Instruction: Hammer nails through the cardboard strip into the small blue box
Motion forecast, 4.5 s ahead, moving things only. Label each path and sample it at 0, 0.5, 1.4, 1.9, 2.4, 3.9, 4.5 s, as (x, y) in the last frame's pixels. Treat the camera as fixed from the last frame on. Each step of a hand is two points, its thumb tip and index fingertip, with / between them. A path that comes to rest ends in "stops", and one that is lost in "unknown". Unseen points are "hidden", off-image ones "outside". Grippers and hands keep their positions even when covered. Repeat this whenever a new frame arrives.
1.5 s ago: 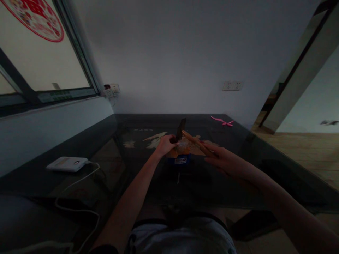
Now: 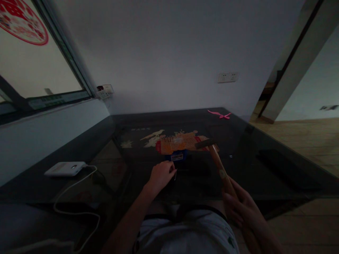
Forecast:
wooden-handled hammer: (219, 166) (219, 166) (218, 165) (212, 158) (200, 138) (192, 133) (193, 135)
small metal nail: (175, 175) (172, 171) (175, 149) (175, 138) (175, 138) stops
left hand: (175, 172)/(175, 172) (170, 171)/(169, 171) (175, 150)/(176, 150) (175, 136)/(175, 136) (176, 138)/(175, 137) stops
right hand: (224, 193)/(221, 175) (224, 194)/(221, 177) (222, 191)/(220, 175) (215, 185)/(214, 169) (206, 159)/(203, 144) (203, 150)/(195, 140) (203, 152)/(194, 141)

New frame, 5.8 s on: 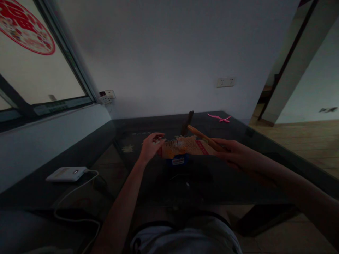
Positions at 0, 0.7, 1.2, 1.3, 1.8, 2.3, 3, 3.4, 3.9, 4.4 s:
wooden-handled hammer: (202, 136) (223, 154) (221, 155) (221, 155) (217, 152) (211, 146) (198, 139) (196, 139) (197, 138) (197, 135)
small metal nail: hidden hidden (180, 172) (179, 163) (179, 140) (179, 142) stops
left hand: (164, 142)/(164, 137) (173, 173)/(173, 174) (176, 176)/(180, 174) (175, 166)/(178, 166) (180, 137)/(179, 137) (180, 140)/(180, 140) (180, 141)/(180, 141) stops
right hand: (213, 155)/(205, 142) (238, 182)/(232, 166) (234, 183)/(228, 167) (233, 181)/(227, 165) (225, 173)/(220, 159) (218, 169)/(214, 154) (206, 156)/(199, 146) (207, 155)/(199, 146) stops

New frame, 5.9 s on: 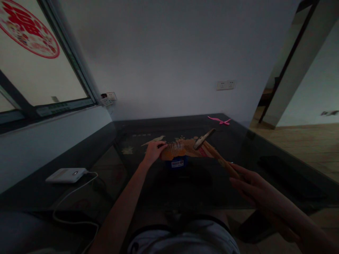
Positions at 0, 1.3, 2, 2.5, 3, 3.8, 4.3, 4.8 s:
wooden-handled hammer: (217, 155) (219, 157) (223, 160) (223, 160) (220, 160) (219, 161) (217, 160) (209, 141)
small metal nail: hidden (182, 178) (185, 174) (187, 172) (179, 139) (181, 143) stops
left hand: (167, 145)/(167, 147) (170, 147)/(172, 144) (184, 175)/(185, 176) (185, 175)/(186, 175) (179, 139)/(179, 139) (182, 141)/(181, 141) stops
right hand: (229, 179)/(223, 163) (230, 181)/(224, 166) (234, 184)/(229, 169) (234, 185)/(228, 170) (232, 184)/(226, 169) (229, 184)/(224, 169) (228, 184)/(222, 169) (218, 163)/(213, 147)

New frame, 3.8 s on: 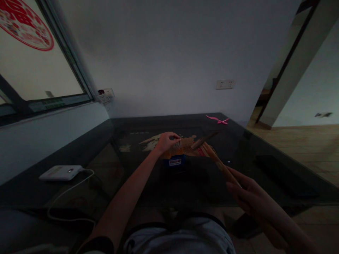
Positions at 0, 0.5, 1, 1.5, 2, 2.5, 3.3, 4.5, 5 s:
wooden-handled hammer: (216, 159) (215, 159) (206, 139) (195, 138) (195, 140) (197, 138) (198, 143) hidden (223, 156)
left hand: (180, 140)/(179, 140) (180, 141)/(180, 140) (179, 142)/(179, 140) (179, 143)/(180, 140) (179, 143)/(180, 142) (179, 143)/(179, 142) (176, 143)/(178, 141) (182, 177)/(182, 176) (183, 173)/(184, 171)
right hand: (226, 182)/(221, 167) (224, 182)/(219, 167) (216, 161)/(210, 146) (206, 155)/(197, 144) (206, 157)/(198, 145) (208, 156)/(199, 145) (210, 160)/(201, 146) unknown

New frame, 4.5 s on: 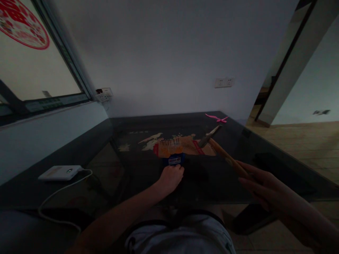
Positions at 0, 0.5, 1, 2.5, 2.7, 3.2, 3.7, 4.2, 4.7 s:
wooden-handled hammer: hidden (222, 154) (221, 156) (205, 141) (199, 137) (196, 135) (197, 138) (199, 136) (198, 135)
small metal nail: hidden hidden (184, 166) (180, 141) stops
left hand: (182, 176)/(181, 174) (182, 171)/(183, 170) (182, 171)/(183, 172) (180, 140)/(180, 139) (180, 140)/(179, 139) (180, 141)/(181, 139) (180, 142)/(181, 140) stops

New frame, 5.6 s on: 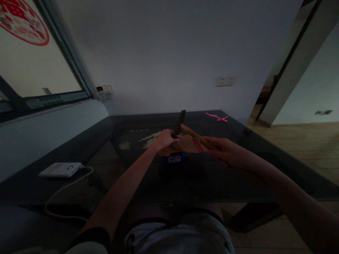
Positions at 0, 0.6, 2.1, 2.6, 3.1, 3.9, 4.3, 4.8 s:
wooden-handled hammer: (195, 136) (200, 138) (218, 186) (216, 184) (215, 183) (248, 182) (222, 167) (207, 154)
brown cardboard strip: (182, 145) (182, 145) (182, 146) (180, 146) (181, 145) (213, 134) stops
small blue box: (174, 158) (174, 158) (173, 159) (173, 159) (174, 157) (206, 144) stops
left hand: (179, 141)/(178, 139) (172, 138)/(172, 135) (170, 163)/(167, 149) (170, 162)/(168, 149) (169, 161)/(167, 150) (204, 147)/(200, 136) (195, 144)/(193, 145) (190, 151)/(187, 162)
right hand: (205, 153)/(197, 142) (212, 158)/(204, 145) (218, 214)/(206, 213) unknown

